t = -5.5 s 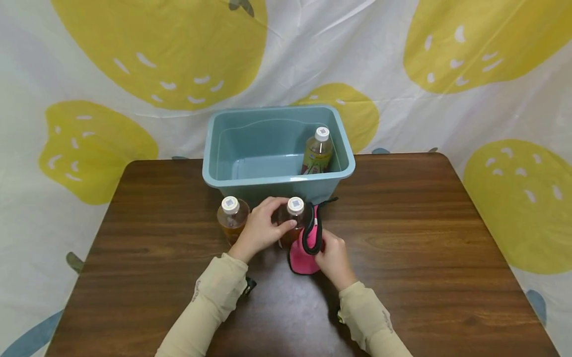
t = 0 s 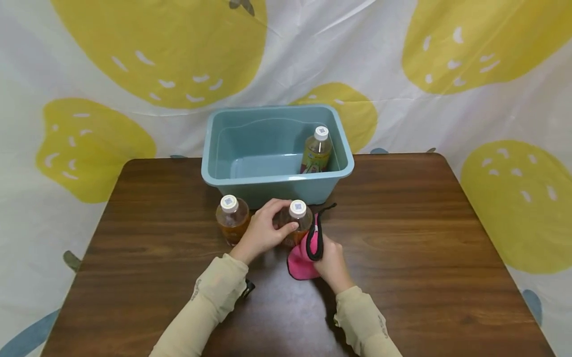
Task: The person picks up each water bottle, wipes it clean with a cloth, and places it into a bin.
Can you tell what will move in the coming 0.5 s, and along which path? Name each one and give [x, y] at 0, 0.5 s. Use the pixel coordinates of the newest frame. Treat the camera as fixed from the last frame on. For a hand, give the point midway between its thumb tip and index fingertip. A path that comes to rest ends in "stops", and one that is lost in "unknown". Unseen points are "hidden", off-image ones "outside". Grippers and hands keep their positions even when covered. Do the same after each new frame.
pink cloth with black trim: [307, 249] [309, 235]
right hand: [311, 243] [317, 229]

